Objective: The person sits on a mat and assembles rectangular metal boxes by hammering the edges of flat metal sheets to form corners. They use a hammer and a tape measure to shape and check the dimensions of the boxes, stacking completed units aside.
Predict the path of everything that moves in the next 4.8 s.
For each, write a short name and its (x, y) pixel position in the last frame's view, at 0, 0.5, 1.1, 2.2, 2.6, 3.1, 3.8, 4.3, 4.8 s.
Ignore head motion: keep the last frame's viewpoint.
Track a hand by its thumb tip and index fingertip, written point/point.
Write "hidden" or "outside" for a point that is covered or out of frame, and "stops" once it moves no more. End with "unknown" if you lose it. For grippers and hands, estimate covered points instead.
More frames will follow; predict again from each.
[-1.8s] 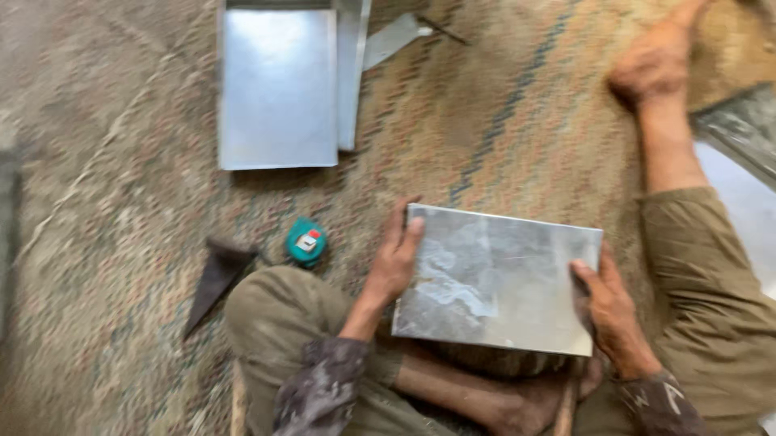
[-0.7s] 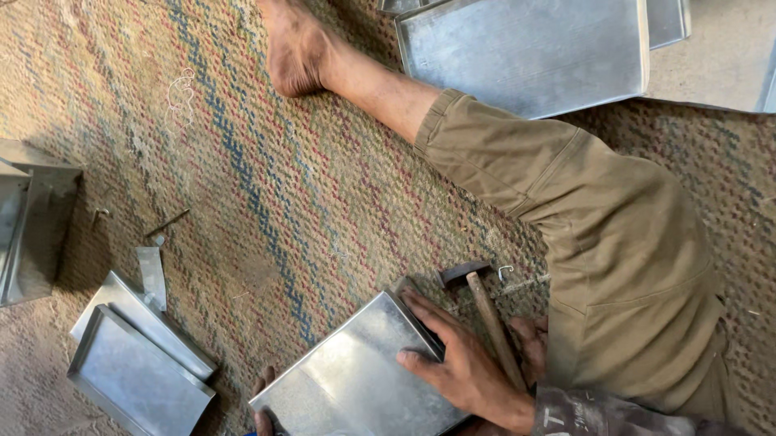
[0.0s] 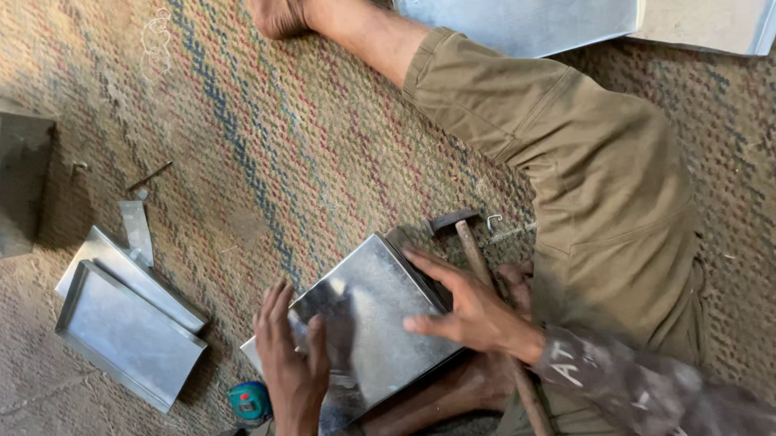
shallow sheet-metal lid: (354, 333) (356, 335) (351, 333) (348, 290) (358, 286) (365, 282) (372, 276) (374, 280) (377, 273)
open rectangular metal box: (370, 333) (373, 329) (370, 328) (362, 301) hidden hidden hidden hidden hidden
left hand: (313, 317)/(285, 290) (365, 254)/(355, 247) (353, 253)/(345, 245) (292, 360)/(286, 333) (301, 359)/(281, 331) (374, 391)/(301, 364) (365, 378)/(308, 356) (360, 381)/(302, 359) (354, 380)/(300, 365)
right hand: (413, 332)/(414, 253) (467, 344)/(430, 282) (457, 343)/(418, 282) (418, 274)/(409, 227) (440, 269)/(430, 219) (431, 252)/(439, 233) (431, 238)/(435, 221) (450, 251)/(443, 237) (456, 236)/(456, 231)

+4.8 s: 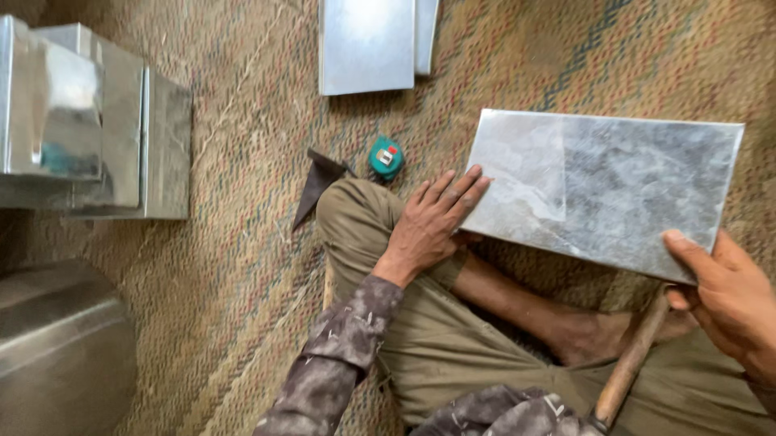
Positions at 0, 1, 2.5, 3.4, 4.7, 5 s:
shallow sheet-metal lid: (603, 190) outside (565, 137) (562, 140) (566, 117) (575, 106)
open rectangular metal box: hidden (571, 125) (533, 62) stops
wooden-handled hammer: (649, 327) (649, 327) (625, 279) (578, 176) (588, 198) (578, 192)
left hand: (470, 234)/(486, 177) (511, 140)/(480, 107) (537, 168)/(559, 92) (548, 194)/(555, 109) (550, 154)/(559, 74) (553, 140)/(566, 62)
right hand: (672, 235)/(662, 235) outside (596, 289)/(646, 236) (571, 252)/(596, 213) (580, 264)/(597, 217) (575, 262)/(589, 214)

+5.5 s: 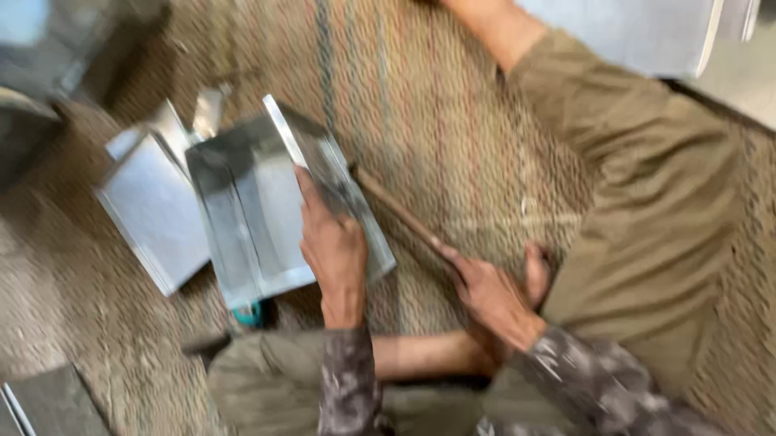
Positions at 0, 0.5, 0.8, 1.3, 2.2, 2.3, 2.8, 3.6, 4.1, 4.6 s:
shallow sheet-metal lid: (330, 188) (305, 120) (308, 118) (309, 114) (309, 116) (308, 112) (309, 115) (308, 115) (308, 111) (334, 152)
wooden-handled hammer: (418, 228) (400, 171) (386, 181) (411, 176) (410, 205) (418, 210) (428, 247) (414, 201) (405, 182) (467, 189)
left hand: (335, 221)/(293, 168) (306, 147)/(264, 90) (310, 144)/(268, 90) (313, 141)/(273, 86) (311, 137)/(269, 83) (314, 136)/(272, 83) (308, 136)/(270, 81) (307, 140)/(268, 87) (310, 135)/(269, 82) (319, 175)/(265, 136)
right hand: (460, 283)/(438, 239) (439, 237)/(434, 199) (428, 237)/(415, 199) (444, 235)/(429, 191) (453, 257)/(438, 220) (457, 263)/(441, 227) (471, 300)/(459, 266) (451, 254)/(443, 224) (444, 234)/(425, 194) (483, 230)/(480, 201)

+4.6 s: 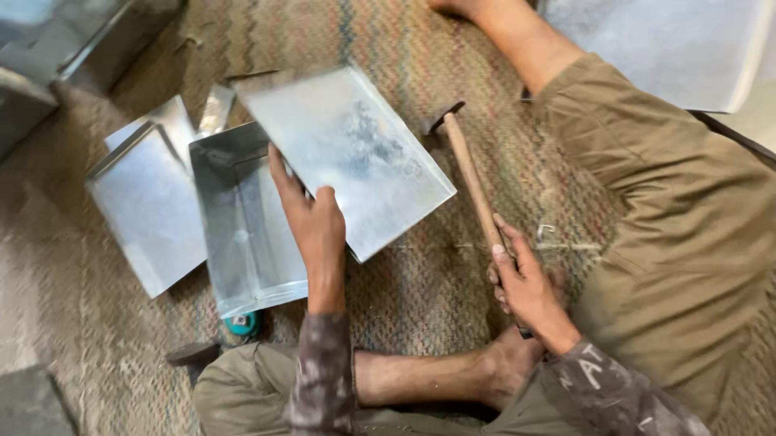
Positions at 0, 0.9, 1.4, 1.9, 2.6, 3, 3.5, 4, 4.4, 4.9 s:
shallow sheet-metal lid: (348, 160) (419, 213) (420, 216) (422, 216) (359, 133) (330, 173) stops
wooden-handled hammer: (480, 208) (545, 215) (542, 219) (566, 212) (643, 178) (452, 175) (388, 170) (398, 203) (397, 203) (409, 218)
left hand: (331, 183)/(278, 138) (442, 231)/(393, 164) (460, 249)/(400, 176) (449, 215)/(423, 162) (322, 137)/(303, 114) (326, 187)/(273, 134) stops
right hand: (495, 252)/(493, 221) (565, 261)/(560, 227) (587, 256)/(575, 230) (602, 272)/(594, 240) (621, 300)/(651, 253) (479, 257)/(484, 209) (414, 227)/(402, 186) (435, 260)/(418, 217) (439, 259)/(424, 216) (457, 278)/(443, 238)

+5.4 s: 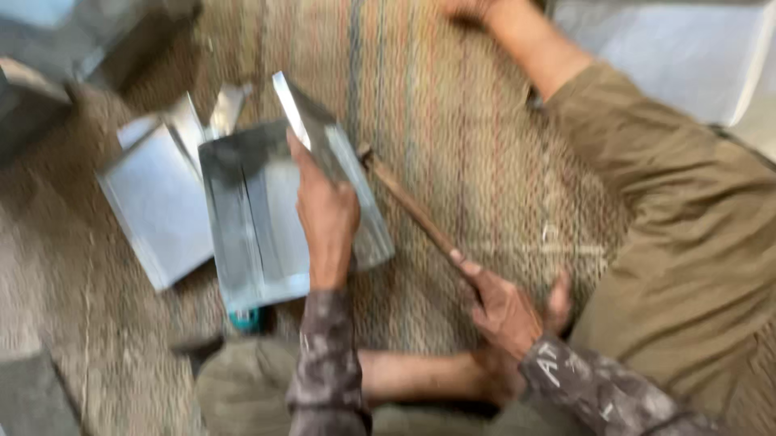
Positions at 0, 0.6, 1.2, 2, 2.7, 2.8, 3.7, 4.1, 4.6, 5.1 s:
shallow sheet-metal lid: (333, 172) (333, 169) (334, 165) (334, 185) (381, 229) (403, 236) (421, 211) (419, 210) (423, 208) (390, 202)
wooden-handled hammer: (427, 226) (444, 266) (447, 292) (480, 273) (551, 257) (572, 249) (560, 326) (586, 323) (568, 324) (496, 331)
left hand: (332, 185)/(280, 131) (340, 181)/(284, 129) (349, 173)/(284, 126) (316, 192)/(284, 138) (368, 168)/(351, 176) (381, 174)/(366, 181) (473, 254)/(456, 254) (464, 256)/(455, 253) (477, 247)/(459, 248) (283, 182)/(309, 185)
right hand: (468, 298)/(456, 254) (484, 315)/(476, 283) (496, 356)/(489, 323) (500, 338)/(509, 296) (566, 329)/(568, 292) (585, 325)/(589, 286) (580, 396)/(584, 354) (594, 409)/(603, 366) (580, 389)/(581, 348) (493, 287)/(505, 230)

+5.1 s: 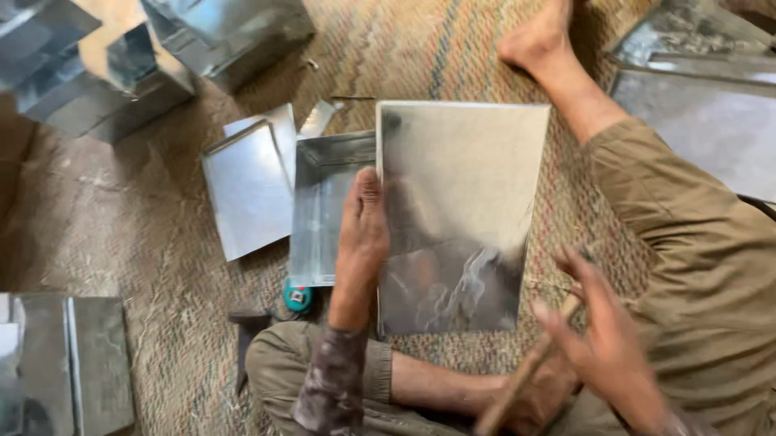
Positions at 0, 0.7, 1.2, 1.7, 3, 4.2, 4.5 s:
shallow sheet-metal lid: (457, 216) (344, 210) (344, 209) (388, 246) (388, 266) (428, 274) (421, 266)
open rectangular metal box: (339, 210) (339, 210) (340, 218) (382, 253) (406, 270) (439, 267) (434, 260)
wooden-handled hammer: (533, 357) (556, 322) stops
left hand: (372, 182)/(388, 191) (307, 172)/(304, 173) (311, 167)/(308, 165) (347, 195)/(352, 195) (441, 228)/(454, 221) (420, 215)/(422, 212) (419, 219)/(421, 215)
right hand: (538, 311)/(554, 263) (378, 195)/(395, 169) (379, 196)/(398, 170) (422, 246)/(448, 221) (392, 331)/(413, 308) (440, 266)/(469, 277) (439, 271)/(467, 281)

